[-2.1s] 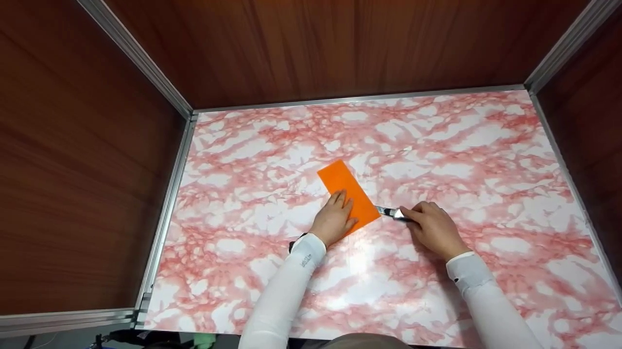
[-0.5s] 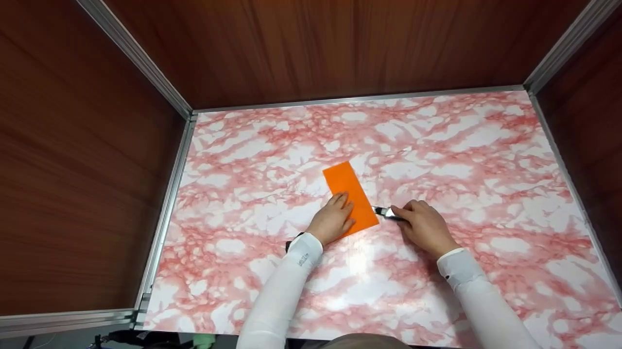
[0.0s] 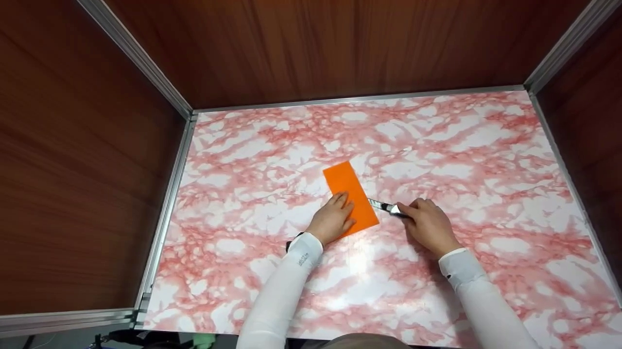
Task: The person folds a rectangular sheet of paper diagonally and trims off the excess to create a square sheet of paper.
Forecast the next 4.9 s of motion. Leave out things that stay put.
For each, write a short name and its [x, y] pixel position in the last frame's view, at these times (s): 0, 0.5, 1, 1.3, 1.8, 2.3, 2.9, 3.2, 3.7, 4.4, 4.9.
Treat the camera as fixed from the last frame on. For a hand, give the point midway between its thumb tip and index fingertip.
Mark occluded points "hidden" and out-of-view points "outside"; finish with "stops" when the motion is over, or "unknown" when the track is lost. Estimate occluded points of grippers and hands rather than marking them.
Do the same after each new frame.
black and white utility knife: [398, 210] [397, 210] [389, 207] [387, 205] [391, 204] [392, 204] [388, 206] [388, 206] [395, 201] [392, 202] [386, 196]
right hand: [404, 208] [403, 209] [395, 205] [392, 203] [396, 201] [397, 201] [395, 205] [395, 204] [402, 200] [398, 199] [392, 194]

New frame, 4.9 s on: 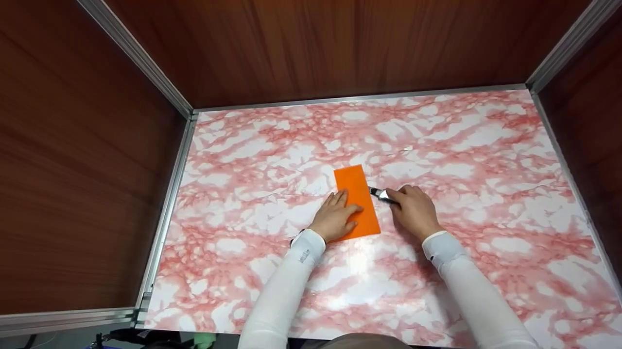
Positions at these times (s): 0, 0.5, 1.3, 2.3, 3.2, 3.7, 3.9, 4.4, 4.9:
black and white utility knife: [387, 196] [387, 193] [392, 191] [382, 185] [388, 181] [397, 177] [405, 176] [457, 178] [460, 180]
right hand: [393, 193] [393, 191] [398, 188] [388, 182] [394, 178] [403, 175] [413, 173] [462, 175] [466, 178]

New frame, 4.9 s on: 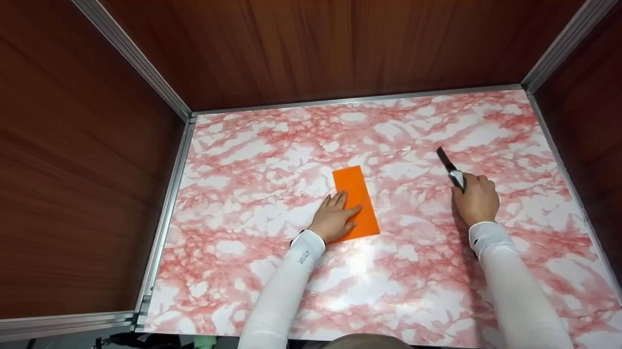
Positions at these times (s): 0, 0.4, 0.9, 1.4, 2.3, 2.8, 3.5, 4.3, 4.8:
orange paper strip: hidden hidden hidden [356, 200] [365, 199] [396, 198] [411, 197] stops
right hand: [463, 177] [465, 177] [389, 192] [358, 210] [366, 212] [395, 211] [411, 207] [371, 213] [370, 202]

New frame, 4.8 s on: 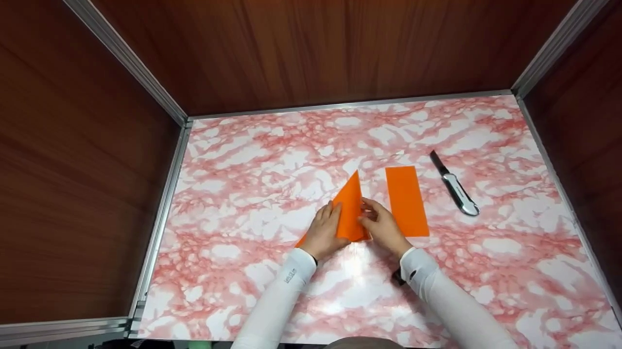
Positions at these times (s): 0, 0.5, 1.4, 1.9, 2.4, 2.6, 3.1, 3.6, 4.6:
orange paper sheet: [347, 212] [356, 214] [361, 208] [352, 201] [347, 205] stops
left hand: [350, 218] [354, 212] [343, 208] [324, 200] [318, 200] [318, 200] [318, 202] [318, 202] [338, 207]
right hand: [364, 205] [367, 205] [387, 195] [388, 196] [386, 198] [385, 198] [378, 198] [378, 199] [365, 200]

